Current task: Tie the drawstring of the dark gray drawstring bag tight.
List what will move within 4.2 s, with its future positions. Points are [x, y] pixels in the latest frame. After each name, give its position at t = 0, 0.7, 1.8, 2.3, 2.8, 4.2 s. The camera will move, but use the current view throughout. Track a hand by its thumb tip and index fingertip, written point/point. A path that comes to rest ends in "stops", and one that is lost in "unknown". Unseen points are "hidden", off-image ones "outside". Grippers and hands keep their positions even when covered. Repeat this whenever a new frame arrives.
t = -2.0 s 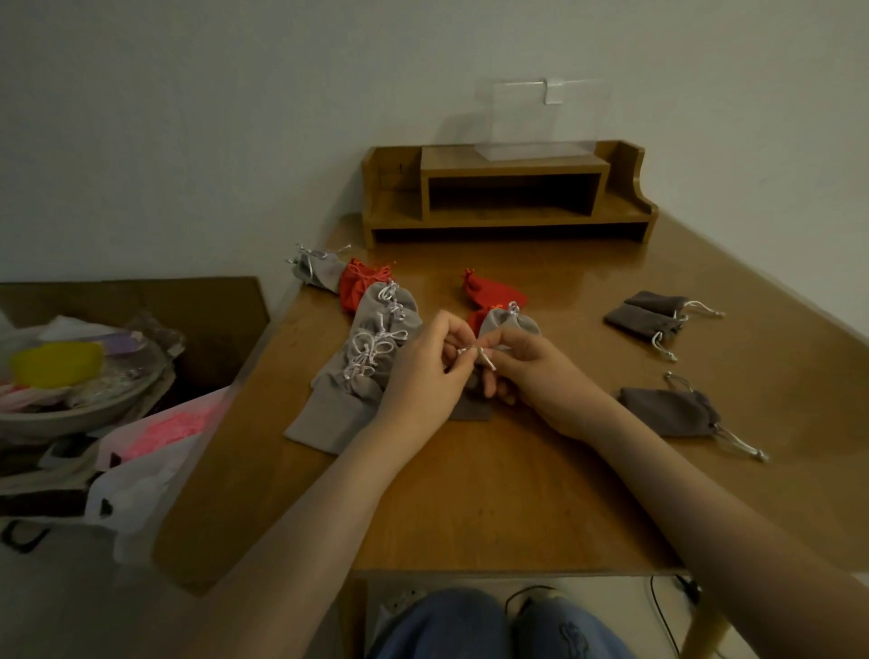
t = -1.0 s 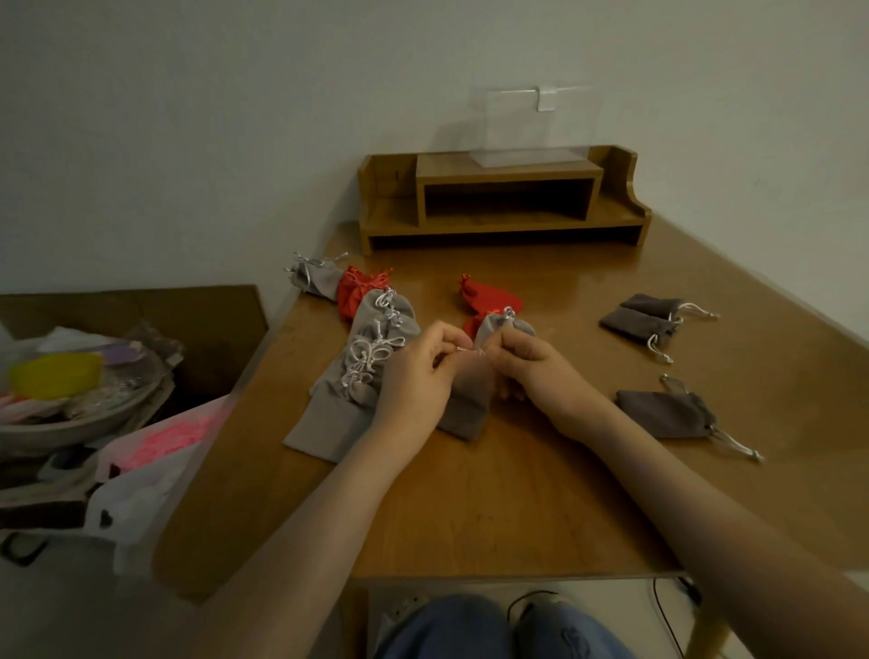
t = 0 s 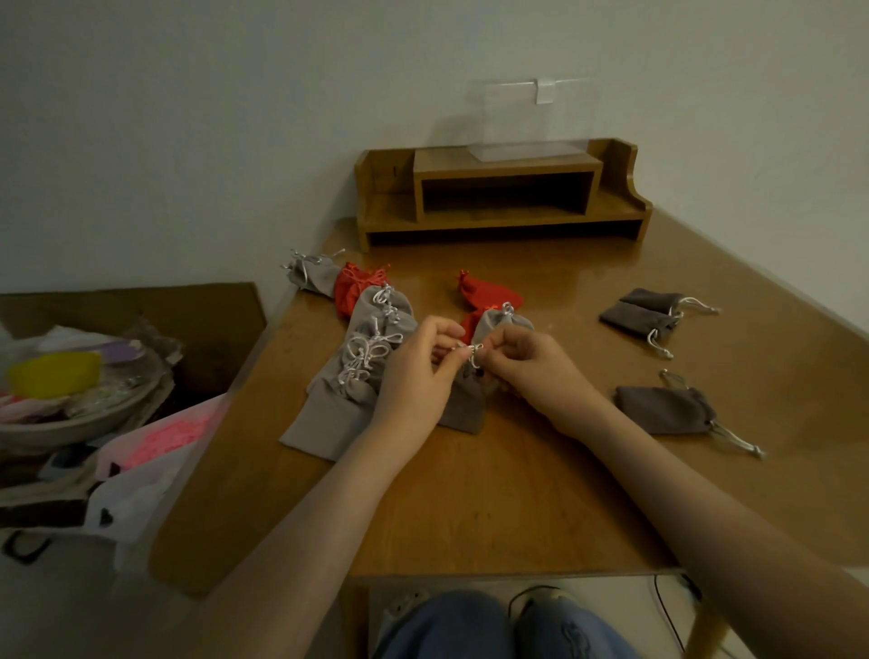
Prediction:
dark gray drawstring bag: [464, 404] [463, 404] [465, 392] [474, 386] [469, 403] [461, 407]
left hand: [466, 344]/[463, 331] [466, 345]/[465, 337] [436, 336]/[439, 326] [435, 337]/[463, 330] [440, 350]/[461, 366] [454, 331]/[461, 327]
right hand: [477, 351]/[476, 356] [485, 339]/[482, 359] [496, 342]/[496, 348] [502, 335]/[505, 331] [499, 331]/[493, 352] [475, 362]/[467, 368]

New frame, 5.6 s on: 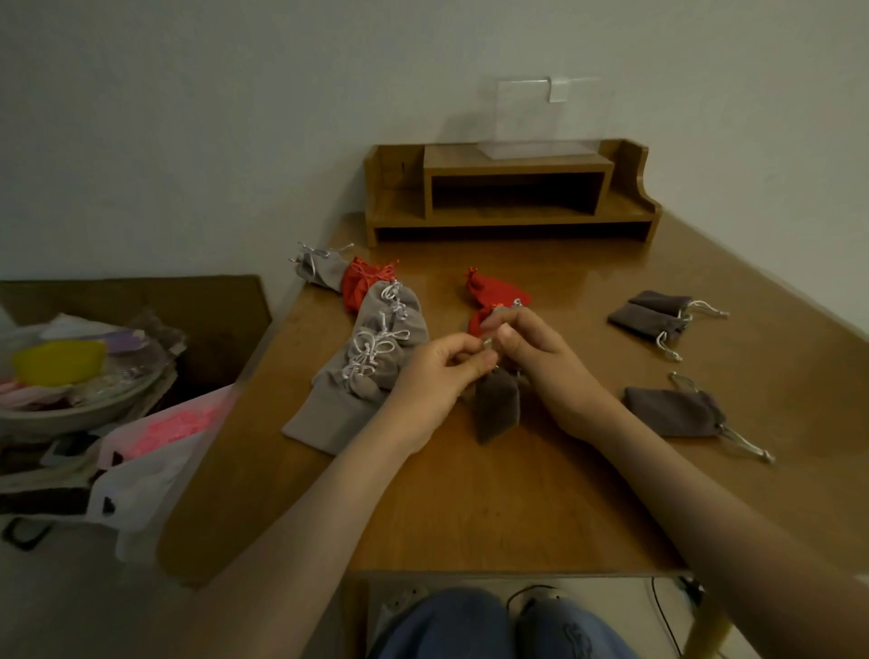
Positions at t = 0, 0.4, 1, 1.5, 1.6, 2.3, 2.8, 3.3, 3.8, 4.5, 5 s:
dark gray drawstring bag: [496, 404] [482, 389] [479, 402] [476, 400] [474, 399] [488, 396] [483, 395] [483, 396] [485, 400] [501, 395] [508, 406]
left hand: [497, 350]/[503, 356] [477, 334]/[486, 338] [474, 347]/[481, 349] [469, 346]/[467, 343] [466, 344]/[474, 344] [481, 338]/[488, 335] [473, 335]/[480, 339] [479, 334]/[488, 333] [477, 348]/[485, 342] [482, 338]/[495, 337] [490, 358]/[491, 351]
right hand: [493, 331]/[479, 334] [484, 350]/[474, 369] [501, 338]/[500, 355] [487, 355]/[480, 358] [485, 354]/[479, 355] [483, 342]/[484, 344] [482, 347]/[480, 344] [483, 345]/[482, 350] [483, 351]/[479, 348] [486, 354]/[469, 358] [485, 348]/[476, 360]

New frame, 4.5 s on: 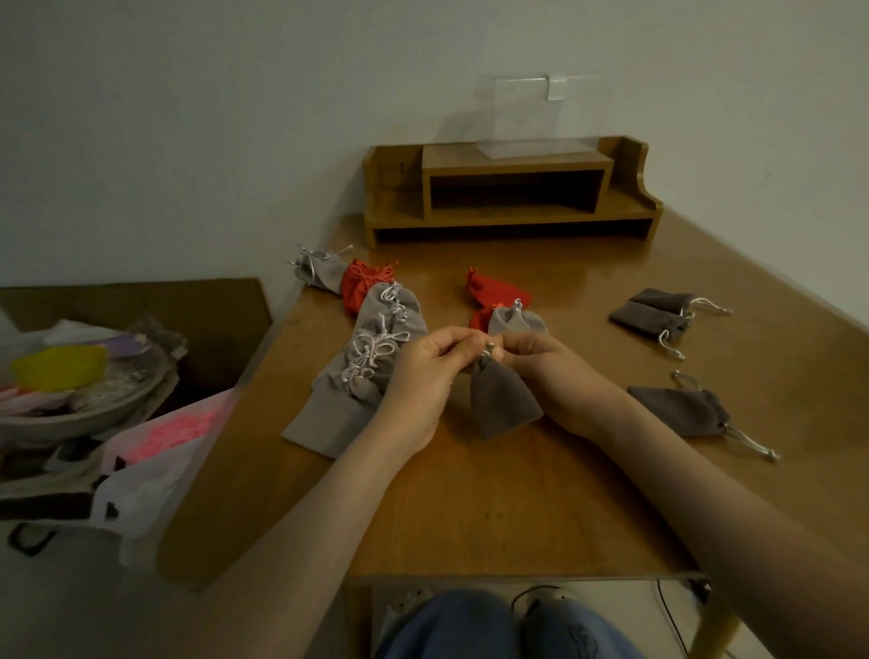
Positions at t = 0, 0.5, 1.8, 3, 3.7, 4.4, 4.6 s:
dark gray drawstring bag: [502, 397] [510, 407] [495, 401] [484, 402] [497, 406] [484, 402] [488, 399]
left hand: [482, 339]/[495, 338] [491, 359]/[492, 352] [479, 351]/[477, 353] [475, 347]/[473, 352] [481, 362]/[480, 363] [480, 350]/[482, 346] [481, 349]/[485, 341]
right hand: [486, 355]/[469, 359] [486, 349]/[476, 362] [491, 328]/[484, 356] [491, 349]/[478, 352] [492, 352]/[487, 361] [483, 355]/[481, 365] [486, 351]/[477, 365]

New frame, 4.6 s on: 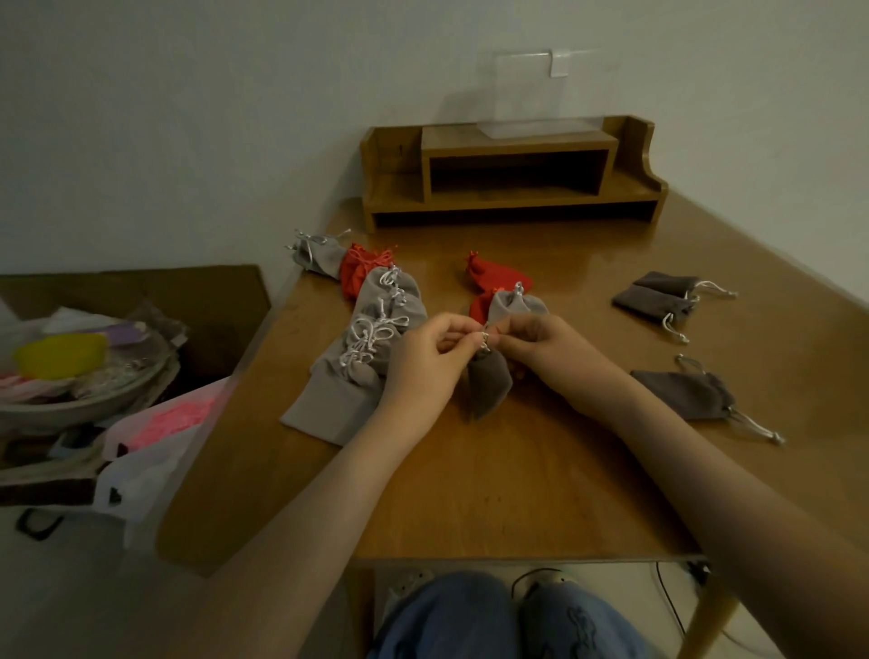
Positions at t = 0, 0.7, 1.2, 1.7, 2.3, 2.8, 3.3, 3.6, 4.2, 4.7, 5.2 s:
dark gray drawstring bag: [489, 383] [498, 391] [485, 390] [484, 392] [473, 381] [475, 371] [493, 368] [506, 370] [518, 354] stops
dark gray drawstring bag: [686, 395] [686, 395] [686, 395] [686, 395] [686, 395] [686, 395] [686, 395] [686, 395] [674, 400] [593, 381] [548, 378]
left hand: [481, 332]/[486, 324] [486, 345]/[488, 337] [478, 341]/[475, 346] [480, 341]/[479, 348] [480, 331]/[463, 333] [459, 328]/[460, 342] [471, 320]/[473, 326] [498, 343]/[472, 304] [650, 381]/[635, 376] [573, 328]/[575, 357] [500, 318]/[499, 344]
right hand: [487, 335]/[478, 349] [487, 336]/[485, 349] [485, 341]/[481, 350] [487, 340]/[477, 351] [490, 339]/[483, 345] [502, 334]/[504, 337] [516, 325]/[515, 327] [522, 317]/[509, 301] [689, 371]/[704, 361] [580, 346]/[577, 336] [563, 339]/[549, 342]

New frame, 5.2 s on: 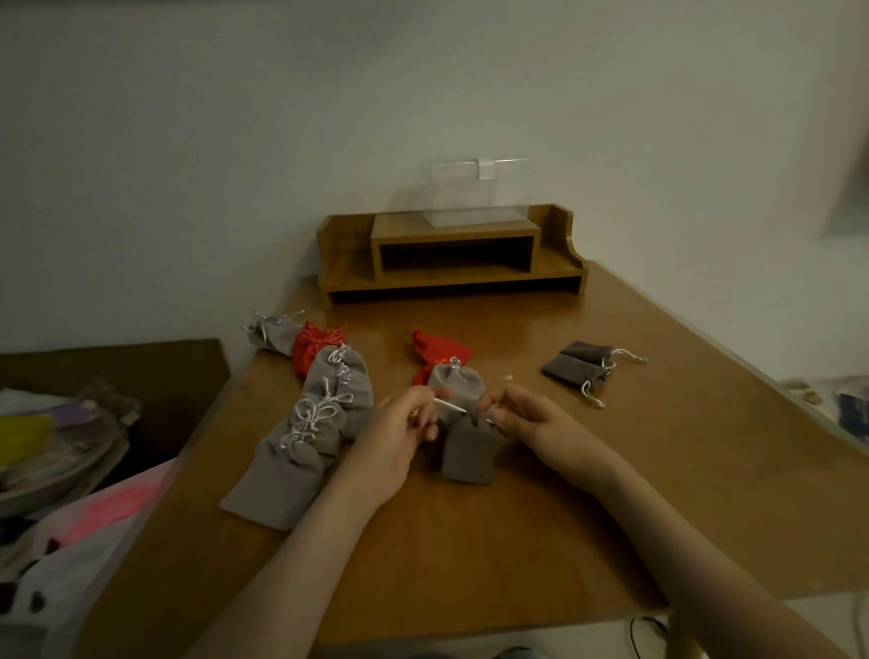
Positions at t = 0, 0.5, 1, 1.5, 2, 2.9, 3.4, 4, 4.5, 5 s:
dark gray drawstring bag: [471, 450] [473, 456] [473, 489] [493, 465] [467, 478] [481, 469] [478, 482] [490, 471] [447, 448] [472, 465]
left hand: [431, 393]/[427, 420] [449, 407]/[457, 391] [469, 418]/[477, 426] [461, 408]/[461, 377] [470, 407]/[477, 403] [486, 421]/[494, 425] [483, 419]/[489, 442] [488, 419]/[500, 423] [457, 390]/[464, 399] [457, 413]/[473, 415]
right hand: [489, 410]/[477, 414] [492, 407]/[496, 410] [488, 422]/[482, 432] [506, 410]/[494, 378] [469, 430]/[459, 432] [483, 413]/[478, 419] [481, 418]/[470, 419] [480, 404]/[476, 409] [476, 411]/[468, 428] [487, 398]/[499, 436]

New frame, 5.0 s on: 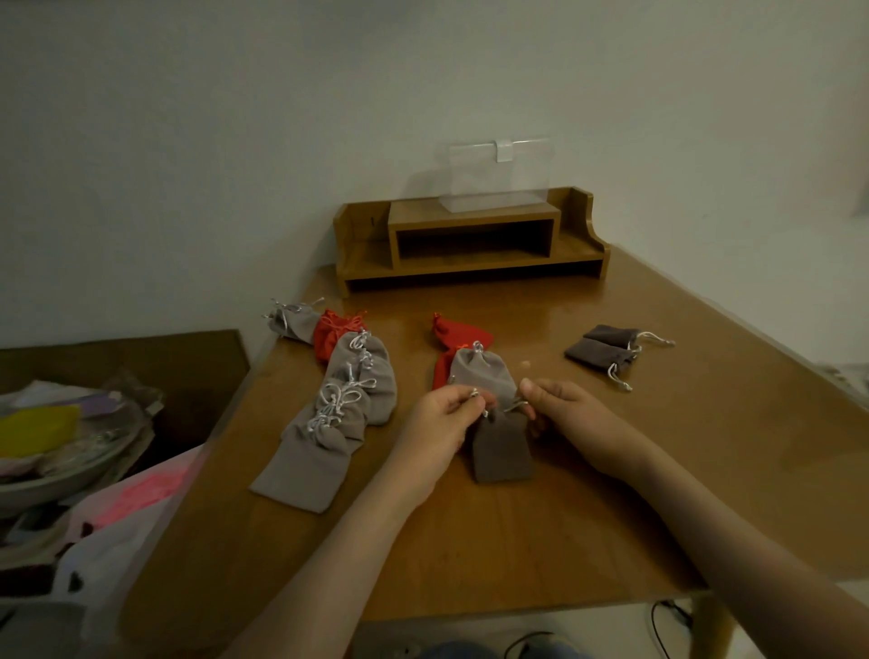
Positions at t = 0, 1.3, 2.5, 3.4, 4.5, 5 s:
dark gray drawstring bag: [501, 447] [492, 450] [491, 453] [500, 458] [513, 470] [508, 470]
left hand: [483, 396]/[500, 397] [482, 390]/[490, 397] [481, 389]/[497, 393] [495, 400]/[504, 417] [498, 405]/[504, 412] [499, 406]/[510, 410]
right hand: [514, 380]/[527, 419] [505, 418]/[496, 418] [503, 416]/[497, 412] [497, 412]/[500, 402] [503, 407]/[499, 413] [496, 407]/[500, 398]

